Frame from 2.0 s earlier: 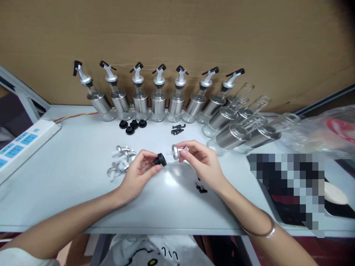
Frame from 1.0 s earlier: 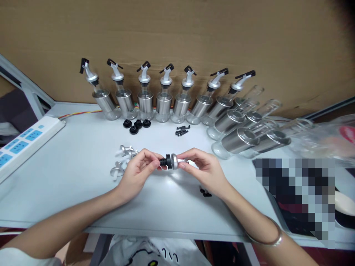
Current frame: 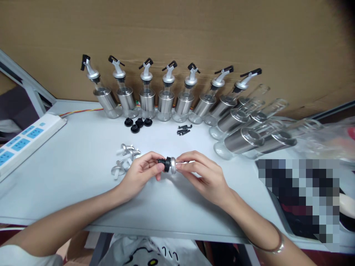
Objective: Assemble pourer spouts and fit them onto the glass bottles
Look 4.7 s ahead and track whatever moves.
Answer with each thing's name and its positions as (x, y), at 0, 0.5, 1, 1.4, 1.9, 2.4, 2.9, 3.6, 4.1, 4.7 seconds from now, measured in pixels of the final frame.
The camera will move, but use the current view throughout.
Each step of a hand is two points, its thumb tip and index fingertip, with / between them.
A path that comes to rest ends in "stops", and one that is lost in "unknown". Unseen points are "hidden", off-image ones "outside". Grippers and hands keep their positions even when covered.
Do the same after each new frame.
black ribbed rubber stopper: (166, 165) (166, 164) (166, 168) (166, 168) (165, 171) (164, 175) (163, 173) (170, 168) (169, 168) (170, 170)
silver pourer spout: (174, 166) (174, 165) (176, 168) (175, 169) (173, 172) (172, 174) (170, 174) (177, 167) (170, 161) (171, 163)
left hand: (166, 166)/(165, 163) (165, 166)/(165, 161) (166, 172)/(166, 167) (166, 173)/(167, 166) (168, 173)/(167, 170) (167, 178)/(167, 177) (172, 174)/(166, 175) (165, 174)/(170, 168) (167, 169)/(165, 169) (165, 172)/(166, 171)
right hand: (182, 168)/(175, 171) (180, 169)/(174, 170) (178, 171)/(175, 168) (178, 174)/(173, 171) (177, 176)/(174, 179) (174, 174)/(172, 177) (176, 177)/(173, 181) (179, 163)/(176, 166) (173, 170)/(167, 162) (175, 175)/(169, 165)

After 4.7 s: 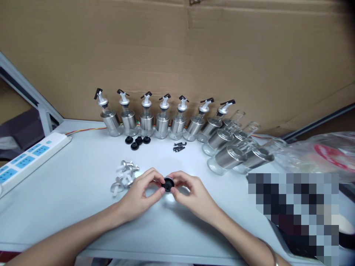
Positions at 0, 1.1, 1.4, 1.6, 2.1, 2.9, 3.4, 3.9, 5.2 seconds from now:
black ribbed rubber stopper: (168, 185) (167, 190) (167, 189) (166, 189) (166, 195) (164, 190) (166, 194) (168, 194) (165, 192)
silver pourer spout: (168, 178) (167, 183) (166, 181) (166, 181) (165, 187) (163, 183) (166, 185) (167, 185) (167, 182)
left hand: (163, 188)/(164, 186) (162, 193)/(163, 185) (162, 192)/(161, 181) (162, 194)/(161, 181) (158, 199)/(158, 188) (158, 193)/(159, 180) (162, 196)/(163, 186) (164, 198)/(165, 186) (166, 194)/(172, 181)
right hand: (172, 190)/(166, 181) (173, 196)/(166, 187) (173, 195)/(164, 184) (174, 197)/(163, 185) (173, 201)/(165, 194) (169, 198)/(162, 187) (173, 198)/(164, 189) (174, 198)/(167, 188) (173, 189)/(170, 190)

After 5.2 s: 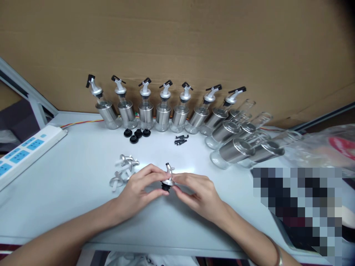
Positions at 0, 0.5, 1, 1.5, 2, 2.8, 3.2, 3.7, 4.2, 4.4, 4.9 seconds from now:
black ribbed rubber stopper: (166, 188) (165, 184) (166, 192) (169, 198) (167, 191) (170, 196) (168, 190) (168, 193) (167, 191) stops
silver pourer spout: (168, 177) (167, 175) (170, 179) (173, 184) (168, 182) (173, 184) (171, 179) (171, 182) (171, 179) stops
small black spout lever: (181, 142) (181, 142) (181, 142) (182, 146) (180, 169) (177, 171) (174, 169) (173, 172) (175, 169) stops
left hand: (166, 190)/(173, 177) (166, 187)/(175, 174) (168, 193)/(176, 185) (169, 198)/(177, 192) (170, 192)/(172, 180) (171, 196)/(176, 190) (169, 191)/(176, 183) (168, 194)/(177, 186) (170, 191)/(174, 182) (168, 190)/(173, 182) (164, 193)/(171, 182)
right hand: (174, 185)/(171, 187) (173, 182)/(169, 179) (185, 160)/(184, 148) (183, 159)/(180, 151) (182, 170)/(180, 169) (179, 172)/(175, 176) (177, 175)/(170, 171) (177, 180)/(170, 175) (180, 176)/(172, 169) (180, 177)/(171, 170) (171, 198)/(171, 170)

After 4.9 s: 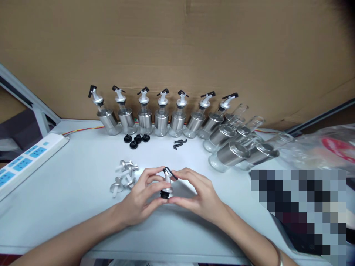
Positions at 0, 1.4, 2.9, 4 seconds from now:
black ribbed rubber stopper: (165, 195) (169, 189) (170, 191) (168, 186)
silver pourer spout: (168, 183) (171, 178) (175, 181) (166, 176)
small black spout lever: (171, 173) (174, 170) (179, 173) (167, 167)
left hand: (163, 197)/(170, 187) (167, 192)/(173, 182) (165, 192)/(177, 182) (169, 189)/(164, 180)
right hand: (170, 202)/(169, 174) (176, 187)/(172, 171) (168, 198)/(170, 157) (173, 188)/(166, 177)

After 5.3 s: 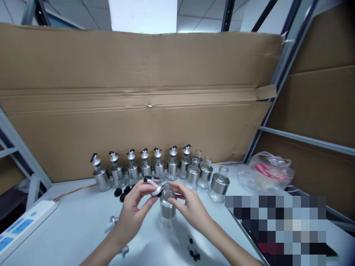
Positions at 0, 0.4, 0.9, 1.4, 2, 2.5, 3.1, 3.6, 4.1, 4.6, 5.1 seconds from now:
black ribbed rubber stopper: (161, 194) (152, 201) (157, 203) (160, 209) (161, 208) (160, 210) stops
silver pourer spout: (156, 188) (151, 192) (157, 194) (160, 200) (162, 199) (161, 201) (161, 204) (161, 207) (161, 208) (162, 205) (162, 205)
small black spout lever: (153, 178) (149, 183) (156, 185) (160, 190) (162, 189) (162, 190) (162, 193) stops
glass bottle with steel sleeve: (168, 206) (155, 220) (157, 220) (159, 223) stops
left hand: (154, 195)/(155, 192) (148, 201)/(151, 195) (153, 204)/(160, 199) (159, 214)/(163, 205) (159, 218)/(159, 198) (159, 215)/(162, 202) (160, 214)/(160, 206) (160, 215)/(162, 207) (160, 213)/(165, 202) (160, 212)/(161, 206) (160, 211)/(163, 202)
right hand: (169, 199)/(167, 187) (158, 209)/(152, 194) (158, 218)/(155, 196) (160, 220)/(163, 192) (161, 218)/(163, 192) (162, 219)/(164, 195) (163, 218)/(162, 197) (163, 217)/(161, 202) (162, 216)/(161, 206) (163, 216)/(163, 198) (163, 217)/(163, 198)

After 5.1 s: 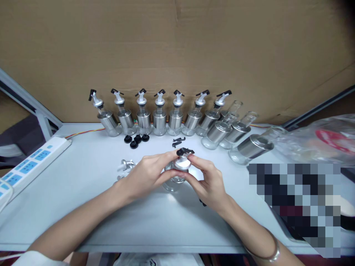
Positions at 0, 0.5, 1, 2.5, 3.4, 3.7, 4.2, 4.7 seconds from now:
black ribbed rubber stopper: (181, 170) (182, 171) (181, 170) (185, 163) (234, 132) (217, 134) (213, 131) (208, 131)
silver pourer spout: (183, 162) (184, 163) (182, 162) (186, 152) (240, 126) (220, 128) (217, 126) (210, 126)
small black spout lever: (186, 151) (188, 153) (184, 150) (188, 139) (253, 116) (226, 119) (222, 116) (215, 117)
glass bottle with steel sleeve: (175, 178) (175, 178) (178, 182) (184, 194) (214, 148) (205, 144) (204, 144) (202, 145)
left hand: (180, 168)/(185, 158) (181, 170)/(185, 159) (186, 175)/(182, 163) (195, 214)/(183, 147) (194, 206)/(191, 167) (193, 204)/(192, 171) (203, 176)/(198, 146) unknown
right hand: (181, 173)/(187, 155) (185, 174)/(192, 155) (172, 191)/(189, 154) (176, 190)/(189, 153) (207, 144)/(242, 125) (198, 146)/(219, 129) (212, 141)/(226, 122) (227, 126)/(234, 118)

